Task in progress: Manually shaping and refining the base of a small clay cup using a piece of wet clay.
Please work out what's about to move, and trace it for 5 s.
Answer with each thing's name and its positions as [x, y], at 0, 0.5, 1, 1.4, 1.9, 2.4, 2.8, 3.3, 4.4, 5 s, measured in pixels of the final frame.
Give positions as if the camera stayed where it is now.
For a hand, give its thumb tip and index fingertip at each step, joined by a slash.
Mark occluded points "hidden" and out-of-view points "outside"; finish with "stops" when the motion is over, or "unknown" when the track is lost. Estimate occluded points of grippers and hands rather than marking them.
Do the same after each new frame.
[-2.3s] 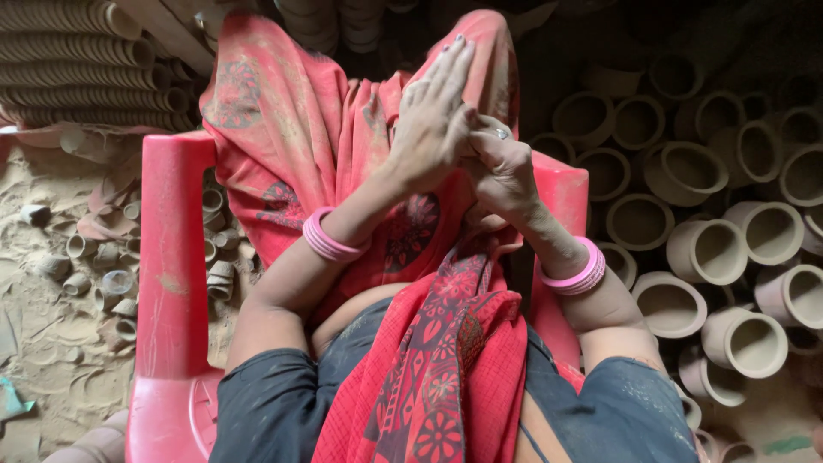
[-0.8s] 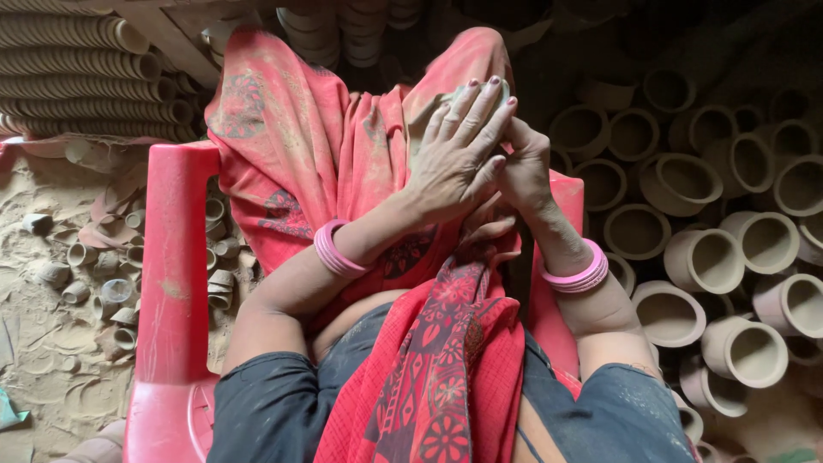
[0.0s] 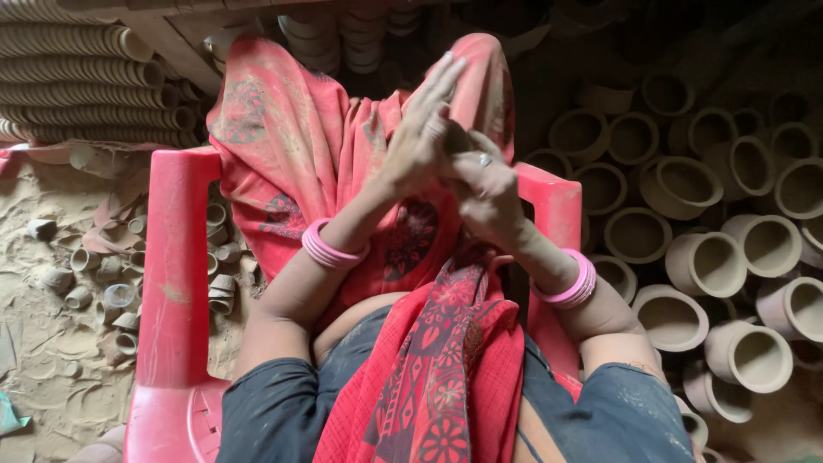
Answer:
small ribbed clay cup: [455, 141] [473, 146] [445, 151] [448, 139] hidden hidden hidden [449, 134] [445, 125] [466, 109]
flat clay-colored smoothing piece: hidden hidden [454, 115] [438, 95] [401, 129] [424, 118] [409, 127] [416, 113] [433, 94] [443, 107]
left hand: [456, 120]/[463, 65] [471, 125]/[475, 72] [432, 101]/[462, 93] [429, 99]/[448, 76] [470, 137]/[470, 77] [502, 166]/[508, 103] [482, 141]/[471, 76] [398, 86]/[411, 62] [413, 102]/[424, 70] [429, 113]/[432, 77]
right hand: [459, 172]/[449, 160] [461, 157]/[456, 149] [436, 182]/[442, 168] [450, 168]/[439, 159] [457, 159]/[451, 150] [468, 154]/[474, 133] [462, 168]/[456, 170] [453, 166]/[442, 148] [453, 162]/[441, 157] [473, 149]/[489, 115]

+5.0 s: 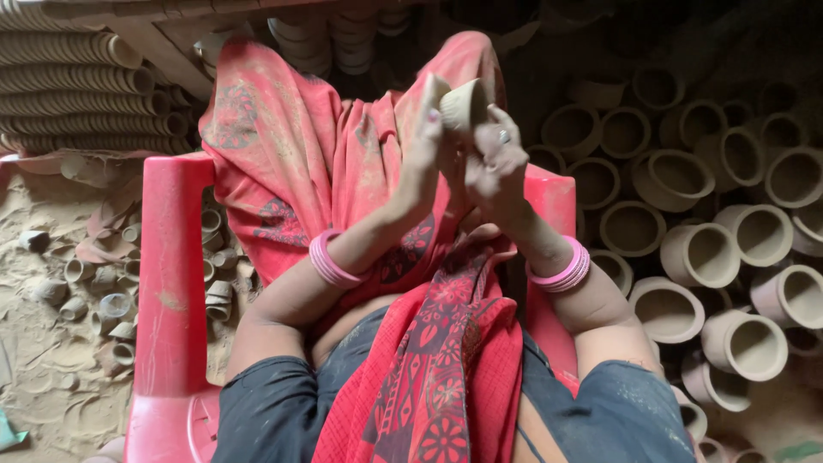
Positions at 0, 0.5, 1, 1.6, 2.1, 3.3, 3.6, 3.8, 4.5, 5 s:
small ribbed clay cup: [462, 107] [455, 115] [441, 123] [471, 109] [482, 102] [480, 106] [491, 99] [477, 109] stops
flat clay-colored smoothing piece: [438, 105] [437, 98] [437, 92] [397, 103] [418, 115] [425, 82] [420, 89] [417, 84] [426, 92] [420, 87]
left hand: [425, 112]/[427, 76] [418, 105]/[439, 85] [405, 101]/[439, 85] [348, 63]/[400, 51] [378, 71]/[412, 48] [467, 126]/[469, 68] [474, 142]/[480, 86] [460, 122]/[457, 65] [479, 147]/[471, 83] [481, 139]/[470, 73]
right hand: [469, 147]/[484, 112] [460, 156]/[453, 139] [461, 164]/[443, 151] [490, 125]/[480, 104] [515, 102]/[498, 90] [489, 115]/[481, 110] [496, 112]/[487, 108] [485, 121]/[474, 116] [492, 114]/[476, 108] [491, 121]/[478, 116]

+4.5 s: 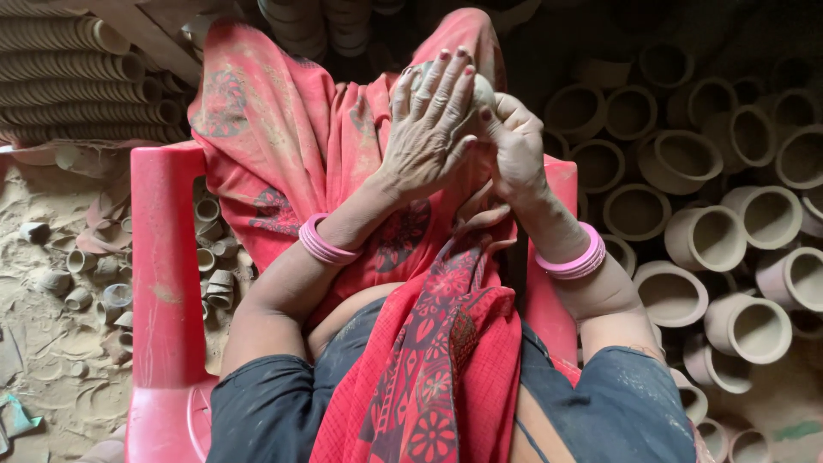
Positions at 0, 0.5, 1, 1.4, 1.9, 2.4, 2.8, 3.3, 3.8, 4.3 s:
small ribbed clay cup: [481, 98] [476, 102] [463, 115] [469, 109] [462, 119] [452, 124] [480, 95] [497, 84] [483, 89] [467, 94]
flat clay-colored smoothing piece: [419, 82] [413, 78] hidden hidden hidden hidden hidden hidden [430, 87] [435, 103]
left hand: [476, 139]/[465, 72] [477, 130]/[465, 61] [468, 125]/[451, 52] [474, 130]/[458, 61] [467, 134]/[453, 63] [445, 111]/[433, 48] [386, 80]/[381, 33] [471, 127]/[467, 67] [489, 144]/[499, 90] [415, 77]/[458, 65]
right hand: [488, 104]/[472, 98] [487, 111]/[474, 107] [479, 118]/[466, 109] [480, 115]/[466, 110] [468, 127]/[461, 117] [463, 132]/[454, 122] [516, 95]/[497, 86] [513, 95]/[498, 85] [496, 104]/[489, 100] [468, 122]/[472, 88]

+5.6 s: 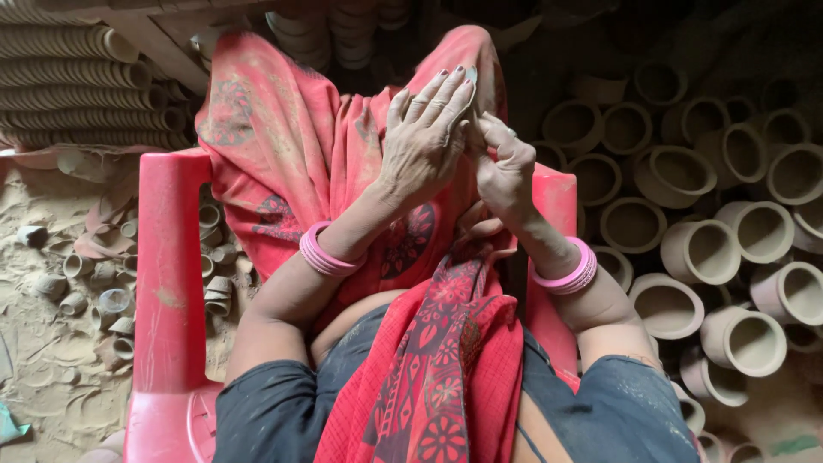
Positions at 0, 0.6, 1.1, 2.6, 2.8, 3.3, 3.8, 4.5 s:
small ribbed clay cup: hidden hidden [451, 127] [464, 120] [490, 117] hidden hidden [445, 126]
flat clay-colored smoothing piece: [463, 93] [450, 100] [416, 111] [441, 92] [457, 99] [429, 107] [442, 99] [428, 109]
left hand: [461, 127]/[466, 80] [478, 149]/[483, 98] [386, 80]/[419, 68] [421, 105]/[448, 74] [467, 138]/[469, 87] [477, 150]/[478, 98] [466, 137]/[464, 90] [416, 94]/[447, 85]
right hand: [465, 137]/[463, 118] [479, 138]/[472, 109] [465, 143]/[459, 129] [464, 153]/[461, 135] [473, 135]/[474, 117] [474, 137]/[475, 118] [471, 139]/[465, 131] [446, 163]/[443, 131]

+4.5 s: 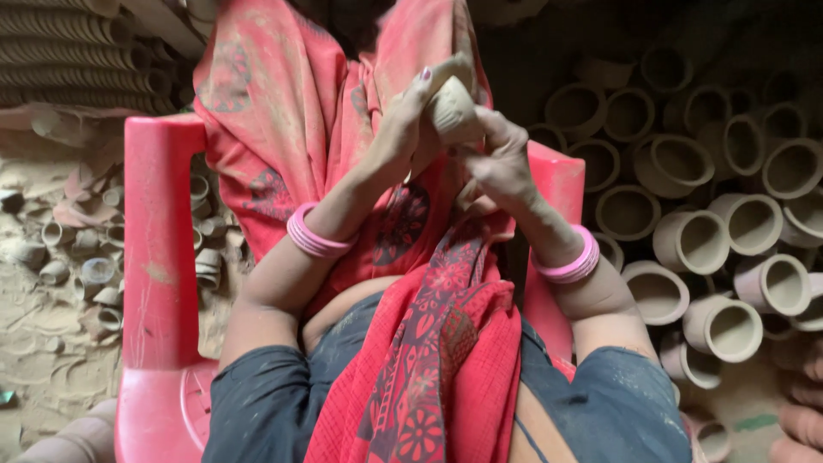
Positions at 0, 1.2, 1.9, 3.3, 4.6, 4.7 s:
small ribbed clay cup: [454, 112] [469, 102] [494, 103] [485, 93] [447, 115] [449, 119]
flat clay-colored smoothing piece: [437, 93] [441, 86] [431, 95] [423, 76] [454, 71] [456, 72]
left hand: [426, 76]/[459, 68] [426, 73]/[460, 50] [483, 124]/[478, 63] [394, 60]/[421, 40] [417, 66]/[466, 74] [420, 70]/[464, 80]
right hand: [453, 151]/[452, 118] [473, 133]/[474, 110] [488, 128]/[481, 105] [526, 92]/[503, 81] [450, 135]/[485, 96] [443, 147]/[484, 98]

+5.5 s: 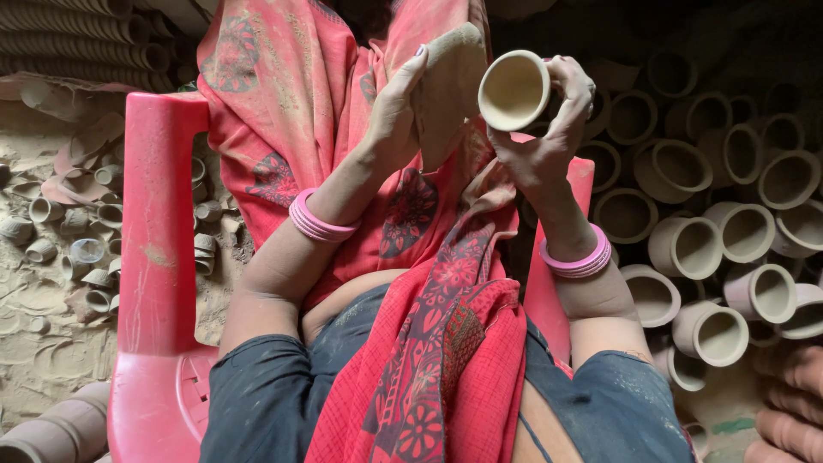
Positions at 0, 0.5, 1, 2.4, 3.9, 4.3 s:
small ribbed clay cup: [517, 91] [528, 95] [545, 100] [542, 99] [513, 110] [494, 136]
flat clay-colored smoothing piece: [449, 87] [450, 90] [453, 89] [470, 79] [495, 84] [465, 105]
left hand: [418, 53]/[458, 54] [420, 54]/[463, 54] [423, 54]/[465, 49] [511, 152]/[530, 87] [489, 164]/[514, 80] [506, 174]/[510, 72]
right hand: [488, 109]/[555, 64] [485, 109]/[561, 74] [485, 125]/[573, 70] [500, 102]/[561, 70] [476, 149]/[498, 92] [475, 167]/[471, 116]

